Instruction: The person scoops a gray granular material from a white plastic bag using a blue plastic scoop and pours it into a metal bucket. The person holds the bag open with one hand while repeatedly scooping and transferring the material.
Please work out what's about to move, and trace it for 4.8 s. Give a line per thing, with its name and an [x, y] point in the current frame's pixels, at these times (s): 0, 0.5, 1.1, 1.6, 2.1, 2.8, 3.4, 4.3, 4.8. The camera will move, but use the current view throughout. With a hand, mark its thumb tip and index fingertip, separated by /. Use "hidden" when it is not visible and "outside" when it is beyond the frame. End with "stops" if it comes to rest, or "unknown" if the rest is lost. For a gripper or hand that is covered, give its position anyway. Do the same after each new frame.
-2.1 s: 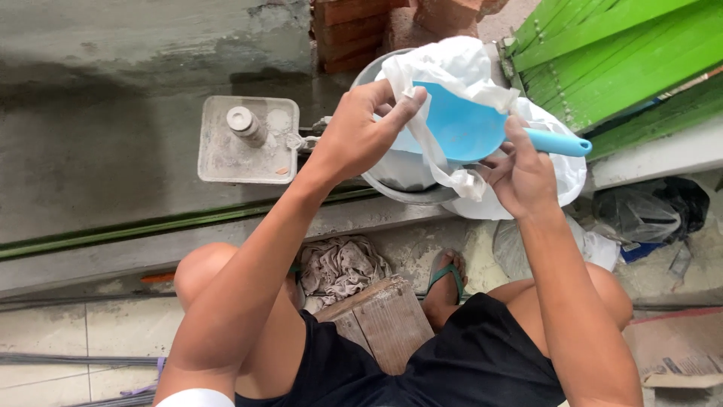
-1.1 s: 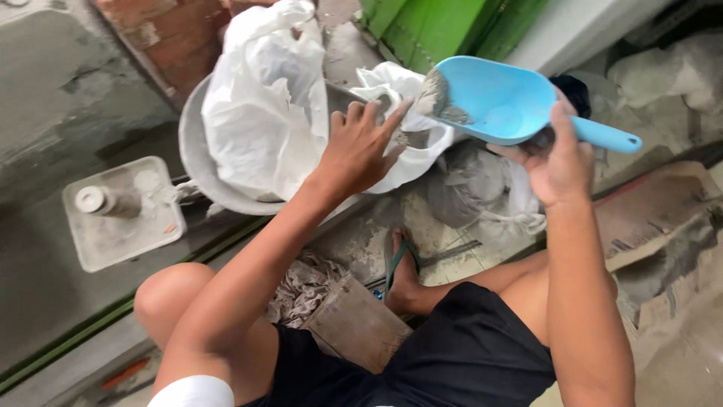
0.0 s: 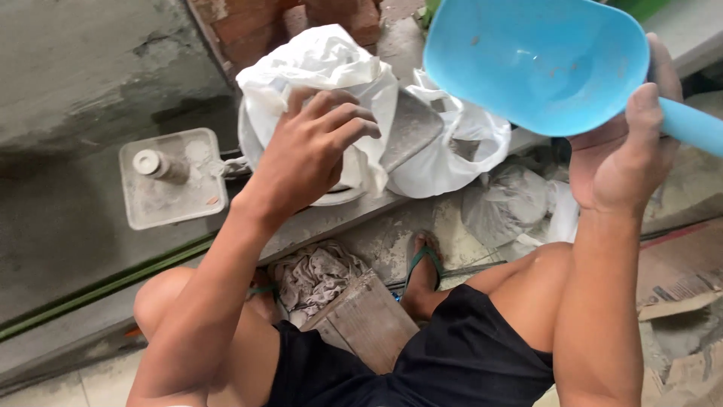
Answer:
blue plastic scoop: [554, 68] [411, 127] [318, 113] [325, 122] [347, 122] [367, 106] [349, 103] [350, 111] [372, 117]
white plastic bag: [319, 90] [319, 90] [264, 115] [308, 122] [321, 84] [325, 99] [318, 74] [304, 89] [317, 103]
left hand: [342, 137]/[376, 131] [287, 196]/[301, 156] [292, 204]/[299, 206] [256, 114]/[296, 36] outside [286, 174]/[299, 181] [300, 125]/[301, 120] [298, 140]/[292, 132] [309, 159]/[294, 132]
right hand: [642, 96]/[649, 45] [461, 132]/[449, 101] [322, 144]/[304, 116] [329, 151]/[303, 121] [329, 144]/[332, 129] [395, 114]/[365, 112] [345, 97]/[342, 84] [350, 108]/[342, 97] [387, 103]/[380, 109]

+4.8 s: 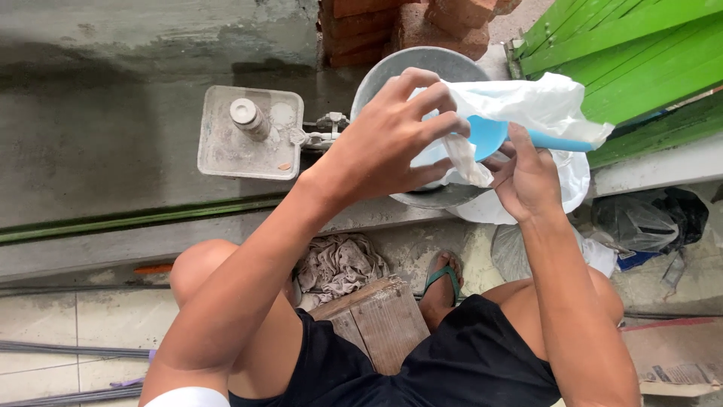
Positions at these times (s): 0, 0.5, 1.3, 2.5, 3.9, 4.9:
blue plastic scoop: [488, 133] [503, 144] [488, 147] [719, 182] [716, 172] [467, 116]
white plastic bag: [497, 111] [509, 124] [542, 118] [470, 125] [470, 125] [429, 97]
left hand: [453, 159]/[461, 131] [486, 155]/[476, 101] [533, 74]/[519, 88] [642, 144]/[643, 86] [556, 203]/[563, 180] [390, 211]/[382, 206]
right hand: [511, 125]/[497, 128] [544, 138]/[524, 126] [526, 137]/[510, 120] outside outside [466, 140]/[470, 102]

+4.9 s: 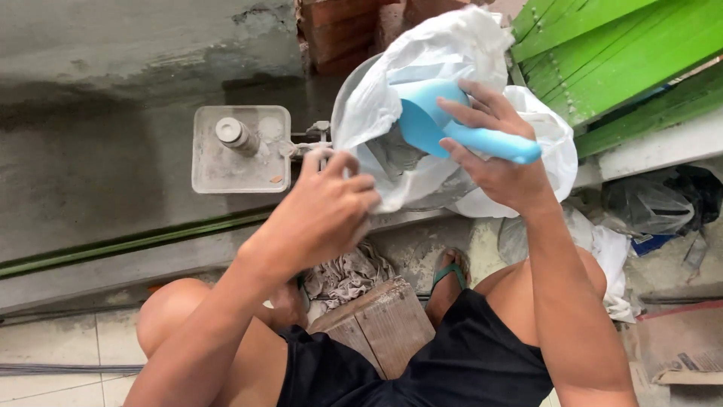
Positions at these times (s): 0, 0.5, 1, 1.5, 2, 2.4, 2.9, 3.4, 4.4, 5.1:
blue plastic scoop: [443, 119] [419, 129] [441, 141] [447, 136] [443, 131] [466, 118] [535, 98] [630, 132] [598, 175] [692, 134]
white plastic bag: [407, 102] [412, 102] [435, 104] [435, 97] [439, 96] [431, 104] [416, 110] [433, 99] stops
left hand: [375, 220]/[368, 215] [401, 176]/[361, 125] [393, 145]/[399, 164] [391, 90]/[400, 109] [399, 95]/[408, 112] [368, 78]/[378, 106] [370, 72]/[364, 104] [484, 124]/[481, 91] [531, 173]/[550, 157] [541, 203]/[555, 182]
right hand: [445, 143]/[443, 105] [419, 151]/[412, 122] [442, 151]/[435, 128] [461, 136]/[456, 117] [472, 130]/[463, 116] [519, 115]/[505, 107] [633, 108]/[593, 79] outside/[696, 117] [613, 183]/[621, 162] outside

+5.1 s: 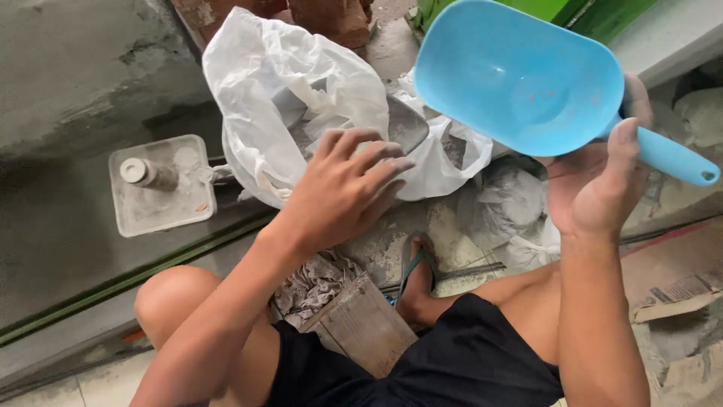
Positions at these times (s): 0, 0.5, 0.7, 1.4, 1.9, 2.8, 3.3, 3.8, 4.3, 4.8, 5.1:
blue plastic scoop: [533, 86] [358, 139] [307, 141] [284, 126] [308, 138] [319, 133] [343, 113] [370, 89] [497, 94] [570, 138] [502, 138]
white plastic bag: [294, 102] [294, 102] [291, 99] [247, 107] [273, 108] [283, 104] [292, 97] [278, 109] [308, 106] stops
left hand: [404, 184]/[413, 161] [274, 180]/[223, 157] [305, 194]/[283, 181] [245, 161]/[261, 177] [257, 170]/[259, 136] [257, 165]/[261, 131] [259, 160]/[269, 145] [245, 134]/[229, 103] [331, 134]/[322, 107] [458, 151]/[449, 110] [436, 143]/[433, 137]
right hand: [630, 123]/[621, 73] [401, 162]/[394, 123] [318, 166]/[307, 134] [293, 145]/[281, 117] [306, 138]/[307, 116] [333, 126]/[335, 106] [378, 106]/[377, 92] [432, 85]/[424, 61] [593, 119]/[553, 86] [639, 140]/[617, 127] [518, 140]/[525, 117]

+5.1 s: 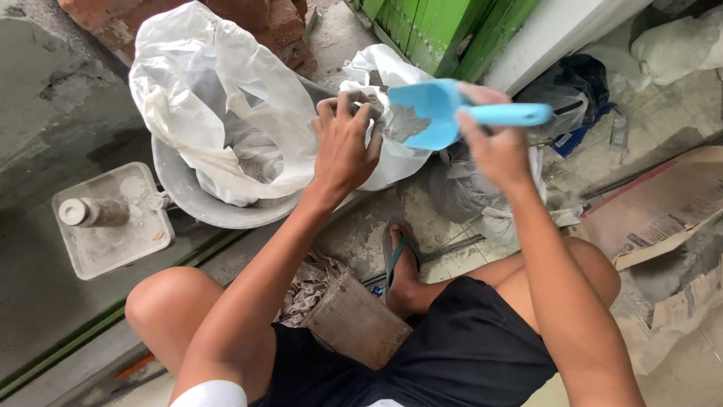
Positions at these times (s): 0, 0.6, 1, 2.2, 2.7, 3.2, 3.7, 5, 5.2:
blue plastic scoop: [438, 113] [460, 53] [323, 105] [250, 151] [230, 160] [274, 142] [279, 115] [486, 101] [445, 111]
white plastic bag: [226, 107] [226, 107] [226, 107] [232, 128] [271, 117] [280, 119] [281, 117] [249, 125] [249, 125]
left hand: [377, 128]/[372, 124] [340, 139]/[338, 117] [196, 162]/[105, 151] [111, 193]/[141, 181] [233, 200]/[238, 190] [199, 172]/[198, 171] [177, 169]/[178, 175] [394, 134]/[376, 106] [384, 130]/[373, 124]
right hand: [454, 113]/[457, 88] [520, 82]/[539, 31] [412, 136]/[404, 70] [243, 163]/[222, 143] [236, 151]/[218, 124] [247, 140]/[262, 112] [300, 98]/[295, 71] [533, 93]/[530, 70] [468, 112]/[466, 82]

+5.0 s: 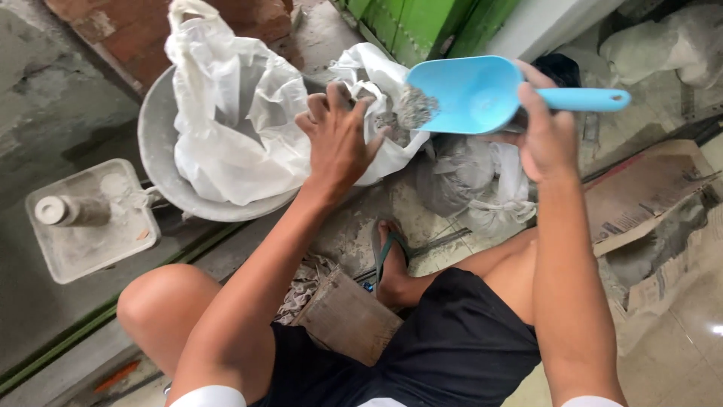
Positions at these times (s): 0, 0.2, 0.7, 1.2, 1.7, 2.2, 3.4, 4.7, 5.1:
blue plastic scoop: [477, 96] [438, 105] [461, 40] [253, 110] [223, 151] [241, 152] [258, 103] [244, 112] [247, 96]
white plastic bag: [239, 124] [239, 124] [239, 124] [239, 124] [261, 88] [265, 92] [305, 99] stops
left hand: [387, 129]/[370, 101] [377, 125]/[366, 119] [353, 106]/[345, 96] [136, 138]/[2, 120] [126, 133]/[137, 145] [181, 120]/[191, 119] [230, 187]/[234, 144] [149, 85]/[151, 113] [148, 81]/[146, 105]
right hand: [521, 87]/[517, 66] [461, 106]/[458, 77] [517, 57]/[535, 13] [311, 127]/[298, 70] [235, 160]/[212, 128] [244, 165]/[222, 127] [253, 92]/[269, 64] [235, 128]/[221, 98] [243, 92]/[251, 66]

